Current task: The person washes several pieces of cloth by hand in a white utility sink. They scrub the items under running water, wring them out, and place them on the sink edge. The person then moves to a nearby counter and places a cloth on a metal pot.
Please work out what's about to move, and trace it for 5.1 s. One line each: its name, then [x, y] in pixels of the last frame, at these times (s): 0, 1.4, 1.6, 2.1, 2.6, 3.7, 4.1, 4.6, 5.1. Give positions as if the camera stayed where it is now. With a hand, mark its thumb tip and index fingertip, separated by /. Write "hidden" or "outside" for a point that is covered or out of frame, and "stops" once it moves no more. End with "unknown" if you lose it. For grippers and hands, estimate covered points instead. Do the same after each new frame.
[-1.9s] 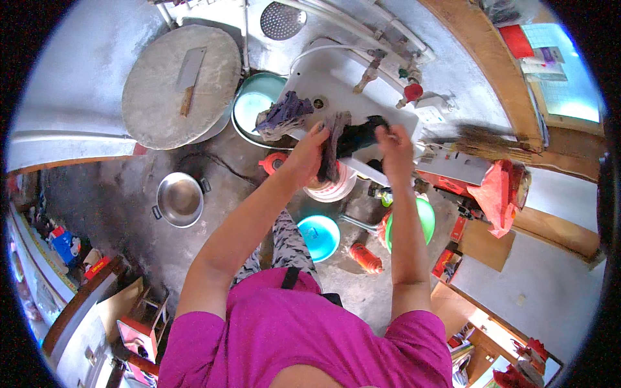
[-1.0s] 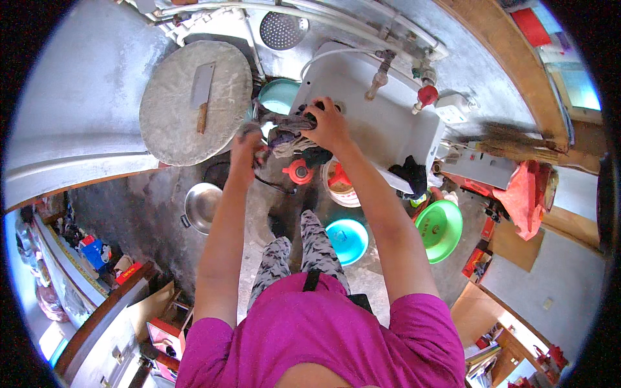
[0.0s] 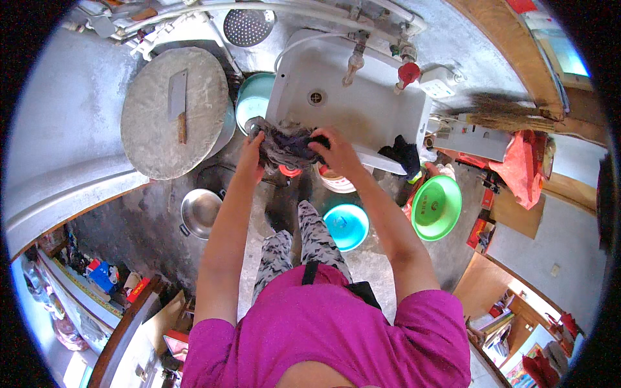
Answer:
dark grey-brown rag: [270, 147] [271, 151] [276, 150] [199, 186] [185, 221] [199, 213] [201, 208] [204, 200] [207, 197]
beige rag: [283, 145] [298, 136] [301, 135] [245, 176] [219, 212] [237, 201] [236, 199] [240, 192] [245, 182]
purple and dark cloth bundle: [309, 147] [434, 131] [424, 127] [409, 118] stops
left hand: [262, 131]/[265, 128] [260, 136]/[269, 130] [264, 134]/[279, 127] [173, 193]/[195, 164] [171, 238]/[182, 212] [183, 227]/[195, 203] [187, 217]/[198, 194] [193, 213]/[204, 189] [196, 209]/[206, 183]
right hand: [310, 147]/[315, 135] [467, 140]/[457, 136] [444, 149]/[448, 152] [373, 132]/[378, 137] [330, 108]/[325, 114] [323, 127]/[317, 136] [287, 122]/[282, 129] [316, 86]/[311, 88] [314, 107]/[307, 111]

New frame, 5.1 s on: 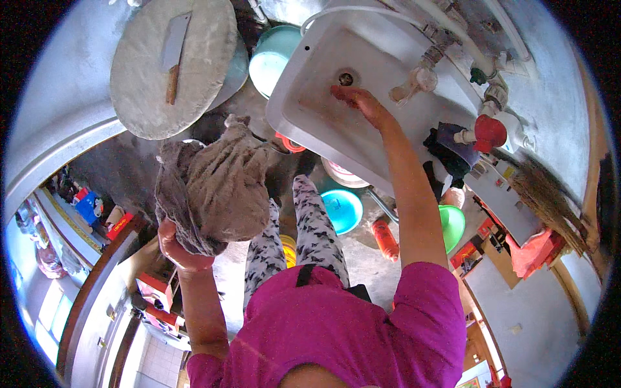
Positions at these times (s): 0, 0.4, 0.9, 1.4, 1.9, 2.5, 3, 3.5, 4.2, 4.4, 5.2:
dark grey-brown rag: [178, 206] [186, 205] [215, 181] [176, 195] [187, 238] [193, 255] [198, 250] [202, 243] [206, 235] [209, 235] [212, 241]
beige rag: [231, 179] [235, 183] [263, 160] [327, 102] [285, 85] [394, 181] [318, 97] [338, 152] [331, 99] [389, 155] [251, 107]
left hand: [162, 224]/[179, 185] [172, 221]/[189, 183] [198, 183]/[217, 152] [153, 214]/[159, 190] [166, 248]/[169, 230] [181, 263]/[183, 250] [183, 259]/[185, 245] [188, 252]/[191, 239] [190, 244]/[194, 232] [195, 243]/[199, 230] [200, 251]/[203, 239]
right hand: [343, 90]/[334, 91] [324, 80]/[315, 78] [316, 130]/[280, 101] [363, 90]/[358, 74] [280, 110]/[289, 88] [391, 184]/[396, 177] [332, 89]/[325, 84] [364, 149]/[360, 141] [347, 107]/[343, 101] [409, 152]/[405, 146] [279, 101]/[261, 82]

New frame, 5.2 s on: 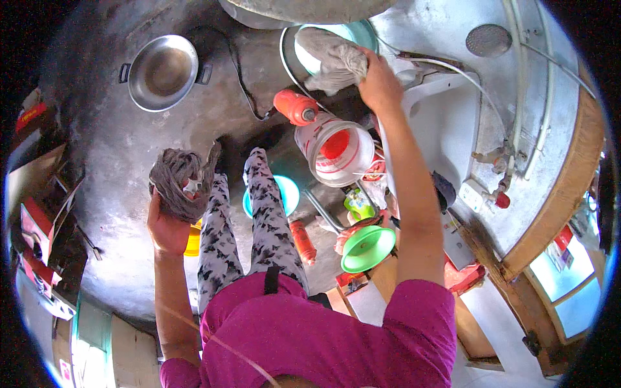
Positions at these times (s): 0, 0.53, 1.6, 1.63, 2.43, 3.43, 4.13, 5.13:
dark grey-brown rag: [182, 182] [252, 150] [523, 223] [517, 215] [500, 189] [432, 201] [430, 157] [433, 160]
beige rag: [333, 60] [379, 108] [516, 197] [514, 196] [509, 198] [441, 179] [435, 126] [443, 133]
left hand: [155, 192]/[168, 174] [243, 157]/[253, 132] [543, 238]/[541, 194] [538, 228]/[538, 183] [524, 228]/[502, 211] [450, 159]/[449, 167] [440, 131]/[436, 136] [448, 156]/[447, 148]
right hand: [368, 80]/[368, 53] [412, 134]/[416, 104] [490, 190]/[509, 166] [495, 189]/[509, 167] [484, 210]/[497, 184] [446, 224]/[470, 210] [424, 181]/[430, 164] [412, 174]/[414, 164]

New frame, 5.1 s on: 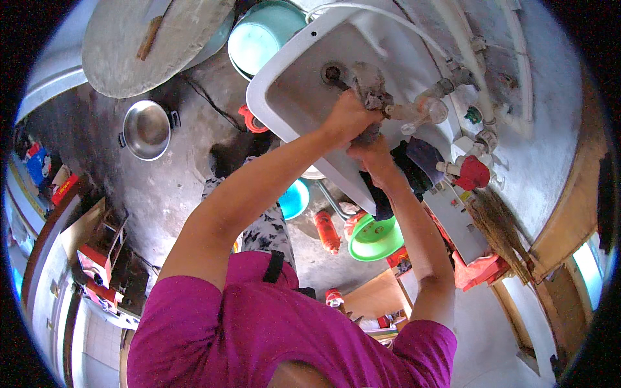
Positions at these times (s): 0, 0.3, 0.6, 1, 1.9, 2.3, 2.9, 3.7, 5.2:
dark grey-brown rag: [367, 126] [363, 131] [403, 166] [386, 170] [389, 172] [379, 194] [371, 173] [352, 172] [299, 176]
beige rag: [369, 87] [373, 86] [379, 117] [383, 129] [386, 127] [396, 148] [377, 130] [349, 113] [280, 96]
left hand: [380, 114]/[380, 103] [376, 118]/[376, 113] [396, 123]/[409, 131] [396, 135]/[401, 139] [396, 140]/[407, 156] [408, 168]/[405, 170] [392, 144]/[384, 134] [368, 144]/[356, 123] [301, 114]/[303, 122]
right hand: [348, 151]/[351, 138] [350, 149]/[348, 141] [405, 130]/[385, 116] [403, 123]/[388, 109] [412, 123]/[388, 105] [405, 117]/[393, 112] [369, 89]/[369, 106] [386, 107]/[373, 107] [378, 113]/[368, 101]

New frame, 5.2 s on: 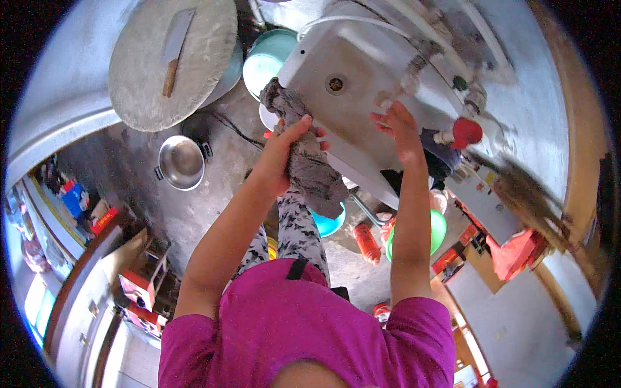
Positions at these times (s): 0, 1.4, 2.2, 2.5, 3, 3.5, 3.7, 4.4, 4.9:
dark grey-brown rag: [315, 175] [309, 255] [372, 320] [378, 348] [374, 353] [363, 365] [359, 366] [363, 370] [379, 352]
beige rag: [287, 109] [322, 262] [370, 325] [381, 351] [385, 353] [376, 362] [367, 365] [377, 362] [390, 349]
left hand: [306, 120]/[312, 128] [338, 260]/[339, 257] [384, 315]/[387, 310] [385, 347]/[379, 342] [398, 352]/[392, 352] [386, 364]/[384, 363] [378, 365]/[377, 363] [391, 369]/[385, 369] [390, 353]/[388, 350]
right hand: [384, 112]/[374, 104] [339, 280]/[332, 266] [368, 343]/[374, 341] [376, 366]/[376, 364] [374, 368]/[376, 362] [365, 372]/[364, 369] [358, 375]/[359, 373] [360, 370]/[363, 367] [375, 358]/[375, 356]

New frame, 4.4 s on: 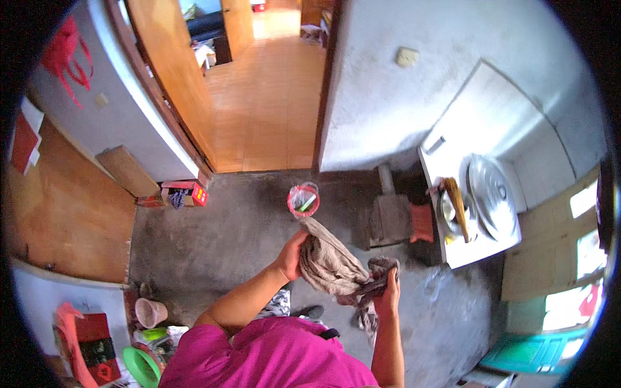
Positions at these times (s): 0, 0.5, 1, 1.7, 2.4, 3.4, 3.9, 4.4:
dark grey-brown rag: [374, 279] [329, 236] [307, 237] [338, 229] [399, 265] [461, 256] stops
beige rag: [330, 262] [293, 236] [294, 238] [315, 211] [418, 258] [465, 254] stops
left hand: [307, 226]/[327, 232] [292, 241]/[289, 254] [290, 227]/[296, 213] [296, 208]/[303, 202] [384, 247]/[402, 224] [390, 205]/[395, 194] unknown
right hand: [388, 269]/[378, 264] [341, 246]/[338, 245] [310, 216]/[313, 210] [340, 202]/[335, 193] [419, 261]/[424, 256] [466, 264]/[469, 264] unknown

